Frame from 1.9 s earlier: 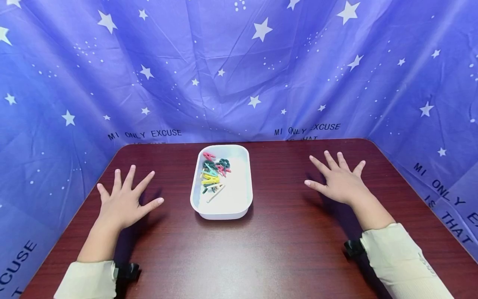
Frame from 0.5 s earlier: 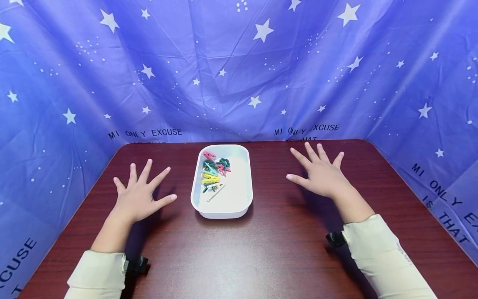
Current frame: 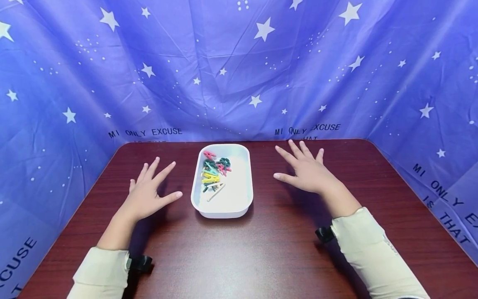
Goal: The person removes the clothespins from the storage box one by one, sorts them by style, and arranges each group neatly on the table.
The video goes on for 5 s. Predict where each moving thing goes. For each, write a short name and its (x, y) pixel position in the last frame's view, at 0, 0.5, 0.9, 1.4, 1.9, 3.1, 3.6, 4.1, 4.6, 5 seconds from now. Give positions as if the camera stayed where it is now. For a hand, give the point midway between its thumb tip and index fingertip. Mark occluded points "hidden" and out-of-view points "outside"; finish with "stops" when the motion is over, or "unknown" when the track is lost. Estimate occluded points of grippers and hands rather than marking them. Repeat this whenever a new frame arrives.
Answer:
left hand: (180, 178) (186, 180) (189, 178) (191, 178) (195, 179) stops
right hand: (280, 161) (265, 160) (255, 162) (244, 158) (233, 155) (222, 159) (219, 164) (222, 162) (223, 157) (227, 152)

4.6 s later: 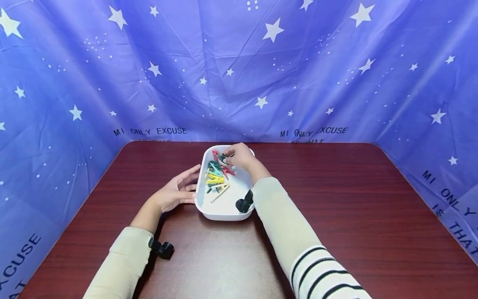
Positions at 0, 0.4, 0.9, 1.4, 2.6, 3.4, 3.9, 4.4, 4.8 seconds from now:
dark green plastic clip: (224, 159) (228, 154) (235, 155) (245, 154) (270, 156) (274, 162) stops
right hand: (228, 159) (232, 154) (237, 152) (248, 148) (278, 150) (281, 158) (280, 160) (279, 158) (276, 153)

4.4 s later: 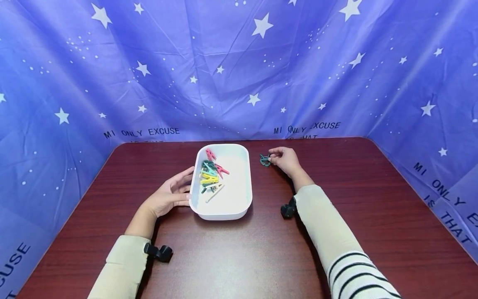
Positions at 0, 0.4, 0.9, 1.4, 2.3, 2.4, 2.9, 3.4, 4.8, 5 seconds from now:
right hand: (273, 156) (270, 150) (260, 142) (250, 136) (225, 139) (224, 140) (217, 155) (214, 161) (217, 168) (215, 166)

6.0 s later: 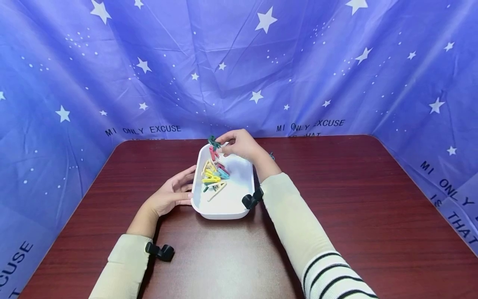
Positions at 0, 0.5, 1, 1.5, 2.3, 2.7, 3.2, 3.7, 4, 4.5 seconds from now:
dark green plastic clip: (214, 143) (225, 145) (236, 148) (250, 150) (272, 148) (281, 151) (286, 157) stops
right hand: (220, 147) (231, 149) (243, 152) (258, 153) (280, 151) (289, 154) (293, 160) (292, 161) (291, 161) (292, 156)

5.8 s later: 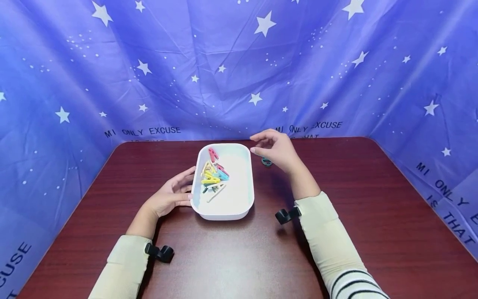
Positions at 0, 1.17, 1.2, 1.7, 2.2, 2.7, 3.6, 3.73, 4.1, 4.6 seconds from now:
right hand: (254, 144) (211, 171) (211, 172) (213, 182) (212, 183) (213, 181) (212, 186) (213, 187) (214, 187) (217, 186)

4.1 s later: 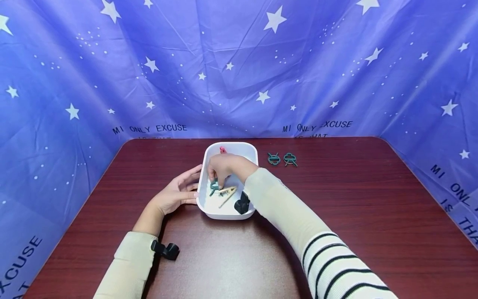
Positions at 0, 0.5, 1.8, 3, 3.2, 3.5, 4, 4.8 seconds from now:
dark green plastic clip: (215, 187) (220, 189) (239, 170) (271, 159) (276, 159) (285, 157) (301, 153) (306, 159)
right hand: (220, 186) (223, 185) (243, 167) (278, 156) (284, 156) (293, 155) (310, 152) (314, 158)

